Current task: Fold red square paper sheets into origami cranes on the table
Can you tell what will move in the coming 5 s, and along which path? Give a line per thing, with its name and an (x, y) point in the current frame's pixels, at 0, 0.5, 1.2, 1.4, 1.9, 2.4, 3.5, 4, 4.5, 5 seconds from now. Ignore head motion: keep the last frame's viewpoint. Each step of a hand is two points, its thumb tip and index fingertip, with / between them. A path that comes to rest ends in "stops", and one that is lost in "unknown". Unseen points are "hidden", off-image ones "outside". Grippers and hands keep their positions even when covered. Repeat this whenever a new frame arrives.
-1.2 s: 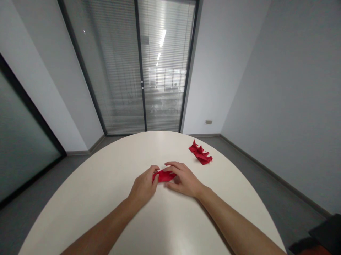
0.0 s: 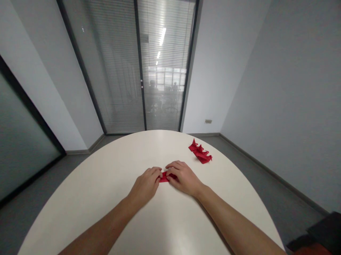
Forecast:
left hand: (157, 178)/(163, 178) (161, 179)/(164, 179) (161, 183)/(170, 182) (161, 182)/(168, 179) (161, 179)/(166, 179) (161, 178)/(164, 170) (162, 180)/(165, 177) (161, 184)/(169, 173) (157, 172)/(162, 171) (160, 170)/(163, 170)
right hand: (169, 177)/(167, 177) (168, 179)/(165, 178) (171, 174)/(166, 174) (173, 176)/(165, 174) (171, 177)/(167, 177) (170, 177)/(168, 175) (169, 176)/(166, 176) (170, 173)/(167, 173) (167, 179)/(165, 171) (168, 170)/(165, 169)

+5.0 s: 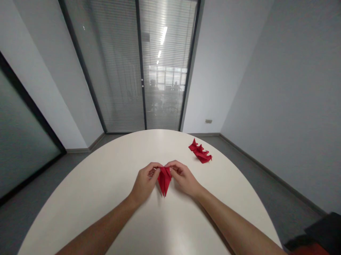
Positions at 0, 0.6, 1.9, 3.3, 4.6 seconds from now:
red paper origami crane: (165, 178) (165, 179) (165, 171) (166, 164) (166, 167)
right hand: (168, 168)/(165, 168) (166, 172)/(164, 165) (168, 170)/(169, 161) (166, 170)/(164, 168) (167, 170)/(168, 160)

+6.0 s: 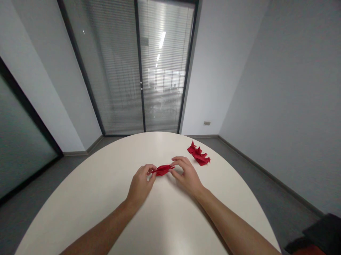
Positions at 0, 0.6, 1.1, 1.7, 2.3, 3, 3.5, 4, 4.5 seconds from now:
right hand: (171, 170)/(170, 167) (171, 170)/(171, 168) (170, 172)/(167, 172) (165, 173)/(169, 168) (164, 174)/(165, 170) (168, 171)/(165, 172) (165, 173)/(166, 167) (165, 173)/(164, 170) (165, 172)/(164, 172)

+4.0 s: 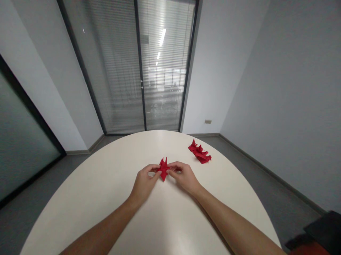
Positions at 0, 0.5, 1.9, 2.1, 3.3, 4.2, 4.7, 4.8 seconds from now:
right hand: (167, 171)/(165, 168) (167, 170)/(166, 170) (172, 163)/(171, 156) (173, 163)/(172, 159) (171, 165)/(170, 166) stops

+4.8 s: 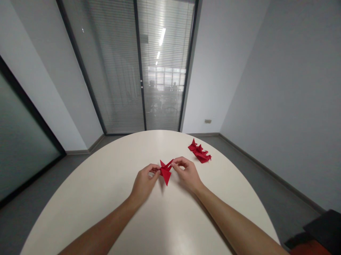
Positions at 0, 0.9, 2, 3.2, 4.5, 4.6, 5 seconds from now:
red paper origami crane: (166, 172) (166, 173) (165, 170) (167, 170) (211, 165) stops
left hand: (160, 171)/(162, 169) (161, 172)/(163, 171) (160, 170)/(161, 170) (160, 172)/(162, 170) (159, 178)/(161, 175) stops
right hand: (171, 163)/(171, 164) (170, 165)/(170, 164) (170, 164)/(170, 164) (168, 176)/(170, 164) (209, 167)/(214, 162) (208, 166)/(214, 162) (210, 169)/(218, 155)

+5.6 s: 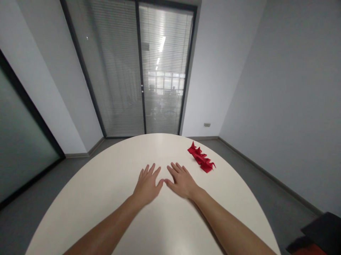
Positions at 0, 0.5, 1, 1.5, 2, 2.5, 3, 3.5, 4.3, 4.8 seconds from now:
red paper origami crane: (207, 166) (207, 166) (207, 166) (207, 166) (191, 167) (173, 168) (169, 166) (166, 173) (167, 171) (169, 168)
left hand: (161, 179)/(161, 168) (161, 179)/(160, 169) (167, 189)/(168, 170) (165, 188)/(171, 171) (166, 186)/(171, 172) (165, 180)/(169, 169) (161, 173)/(163, 172) (159, 172)/(160, 170) (164, 172)/(162, 164) (163, 170)/(163, 165)
right hand: (165, 180)/(168, 167) (165, 180)/(167, 166) (166, 181)/(168, 166) (189, 164)/(185, 151) (203, 165)/(198, 161) (167, 179)/(160, 173) (168, 176)/(160, 167) (167, 176)/(164, 163) (171, 173)/(165, 159) (170, 175)/(171, 160)

